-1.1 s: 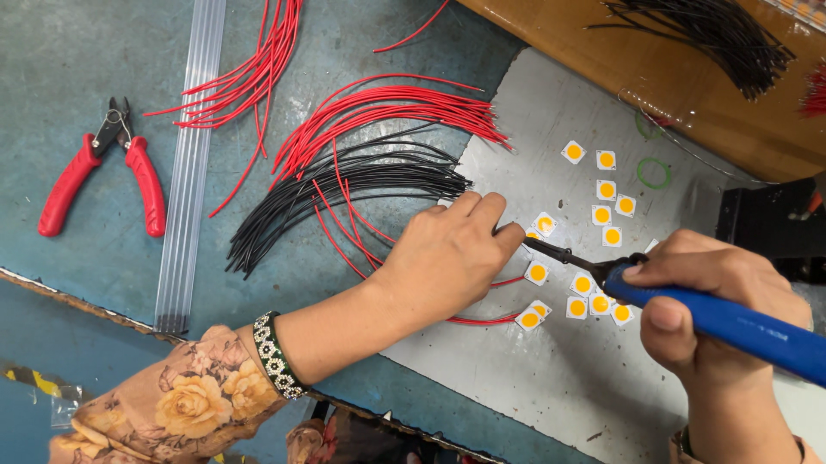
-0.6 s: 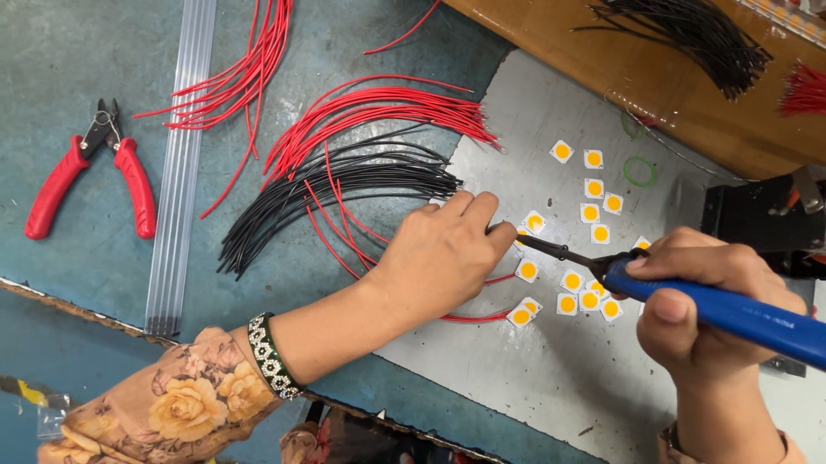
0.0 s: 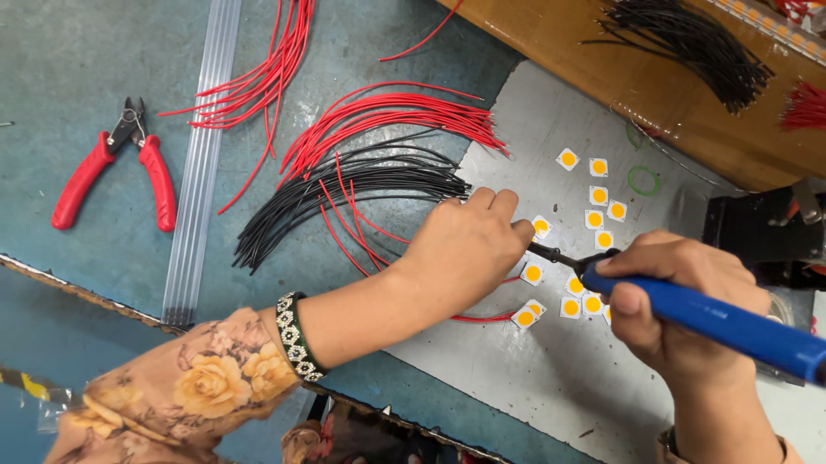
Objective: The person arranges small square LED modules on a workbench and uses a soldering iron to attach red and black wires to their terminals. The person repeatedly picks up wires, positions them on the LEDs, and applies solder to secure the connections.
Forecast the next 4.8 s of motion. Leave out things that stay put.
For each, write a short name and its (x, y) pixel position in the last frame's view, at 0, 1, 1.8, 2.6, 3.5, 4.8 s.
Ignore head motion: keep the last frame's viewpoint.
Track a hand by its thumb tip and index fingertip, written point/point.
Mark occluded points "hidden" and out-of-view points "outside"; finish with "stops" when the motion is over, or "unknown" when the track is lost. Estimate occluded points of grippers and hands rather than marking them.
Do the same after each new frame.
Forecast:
blue soldering iron: (652, 294) (806, 343) (815, 346) outside (814, 294) (733, 279)
red wire: (403, 241) (434, 285) stops
red wire: (438, 28) (438, 28) outside (539, 221) (563, 184) (468, 183)
left hand: (504, 247)/(504, 237) (507, 229)/(496, 201) outside (537, 212)/(538, 199) (568, 205)/(554, 190) (518, 230)/(532, 209)
right hand: (608, 281)/(620, 265) outside/(795, 329) outside/(800, 327) outside outside/(813, 292) (777, 288)/(745, 262)

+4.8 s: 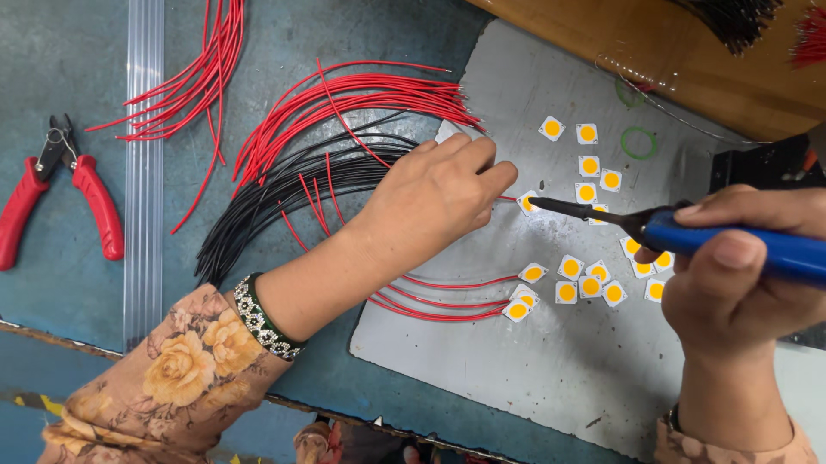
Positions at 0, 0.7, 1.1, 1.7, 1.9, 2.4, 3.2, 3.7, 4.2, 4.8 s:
blue soldering iron: (697, 238) (678, 230) (668, 225) (683, 215) (675, 213) (661, 216) (663, 223) (655, 224) (667, 230) (652, 234)
right hand: (738, 244)/(712, 219) (703, 228)/(703, 205) (684, 229)/(685, 208) (700, 205)/(692, 193) (692, 205)/(685, 194) (681, 213)/(679, 200) (677, 215)/(675, 207) (654, 214)/(661, 207) (681, 227)/(681, 214) (650, 223)/(661, 214)

